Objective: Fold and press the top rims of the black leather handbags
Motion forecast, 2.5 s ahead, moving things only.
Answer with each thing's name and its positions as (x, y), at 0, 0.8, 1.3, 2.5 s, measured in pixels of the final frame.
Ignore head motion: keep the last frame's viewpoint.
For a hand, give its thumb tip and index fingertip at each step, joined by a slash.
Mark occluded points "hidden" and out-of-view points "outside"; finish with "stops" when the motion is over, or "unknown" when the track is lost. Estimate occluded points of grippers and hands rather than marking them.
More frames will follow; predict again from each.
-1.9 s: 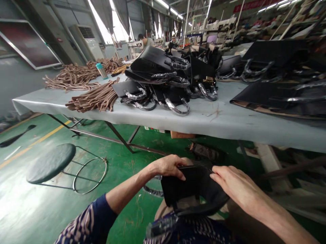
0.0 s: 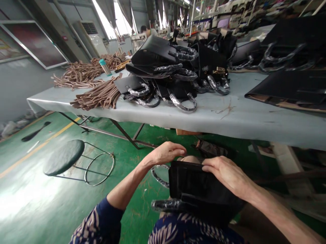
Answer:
left hand: (185, 155)/(189, 158) (187, 168)/(187, 168) (179, 177)/(182, 161) (192, 171)/(189, 173)
right hand: (203, 166)/(207, 177) (203, 167)/(200, 171) (194, 165)/(196, 175) (189, 168)/(191, 174)

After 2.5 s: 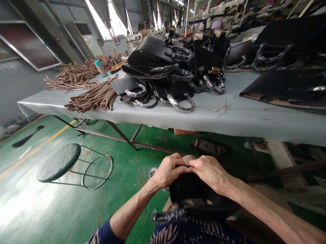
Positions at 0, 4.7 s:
left hand: (192, 170)/(189, 173) (173, 179)/(175, 189)
right hand: (188, 167)/(191, 173) (235, 198)/(240, 201)

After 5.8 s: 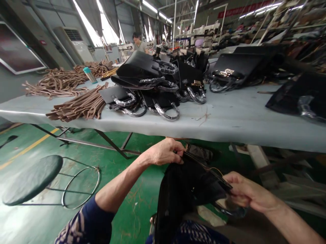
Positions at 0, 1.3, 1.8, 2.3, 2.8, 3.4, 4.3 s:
left hand: (182, 162)/(178, 160) (180, 159)/(179, 160) (182, 159)/(178, 159) (183, 154)/(175, 156) (182, 153)/(177, 157) (182, 152)/(177, 156) (188, 155)/(182, 159)
right hand: (228, 188)/(234, 194) (237, 162)/(231, 158) (208, 170)/(205, 168) (209, 160)/(207, 166) (207, 158)/(206, 163) (207, 159)/(206, 164) (198, 159)/(201, 164)

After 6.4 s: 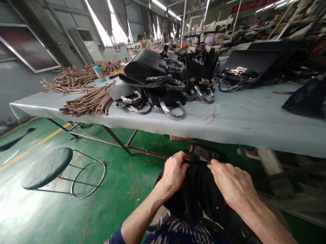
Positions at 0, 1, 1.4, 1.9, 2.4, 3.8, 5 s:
black leather handbag: (199, 195) (199, 195) (199, 195) (200, 197) (202, 202) (197, 203) (197, 205)
left hand: (187, 166)/(186, 162) (186, 163)/(186, 163) (187, 160)/(184, 161) (187, 161)/(183, 155) (178, 171)/(192, 168) (187, 170)/(190, 170) (190, 167)/(184, 170)
right hand: (212, 166)/(213, 171) (211, 167)/(213, 172) (211, 168)/(213, 173) (210, 169)/(213, 175) (207, 165)/(216, 174) (196, 162)/(197, 167) (195, 162)/(193, 164)

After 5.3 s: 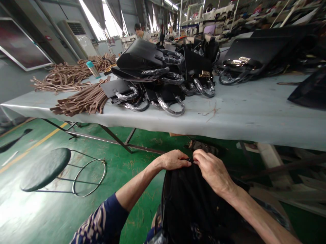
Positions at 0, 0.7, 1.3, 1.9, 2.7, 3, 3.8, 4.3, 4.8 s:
black leather handbag: (200, 205) (200, 204) (202, 203) (192, 197) (185, 197) (185, 197) (184, 197) (182, 197) (181, 197)
left hand: (191, 165)/(186, 169) (190, 164)/(187, 169) (186, 189)/(176, 153) (155, 174)/(167, 170) (172, 169)/(178, 158) (181, 163)/(181, 165) (181, 162)/(181, 164) (180, 163)/(180, 156) (182, 164)/(182, 155)
right hand: (197, 159)/(194, 163) (197, 159)/(192, 155) (197, 162)/(199, 167) (206, 160)/(202, 162) (199, 164)/(199, 169) (200, 165)/(204, 171) (200, 165)/(206, 170) (200, 166)/(204, 171) (187, 168)/(184, 167)

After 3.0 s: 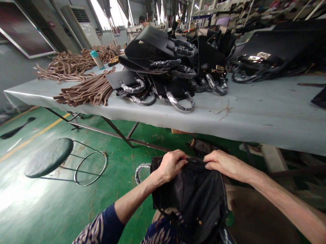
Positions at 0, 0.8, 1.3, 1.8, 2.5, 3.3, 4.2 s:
left hand: (186, 162)/(187, 163) (186, 160)/(186, 163) (185, 162)/(186, 155) (188, 163)/(189, 154) (174, 166)/(177, 164) (172, 166)/(173, 168) (174, 163)/(178, 160)
right hand: (208, 165)/(211, 171) (208, 166)/(214, 172) (207, 167)/(211, 172) (193, 168)/(190, 166) (195, 167)/(200, 175) (195, 169)/(200, 175) (194, 169)/(204, 177)

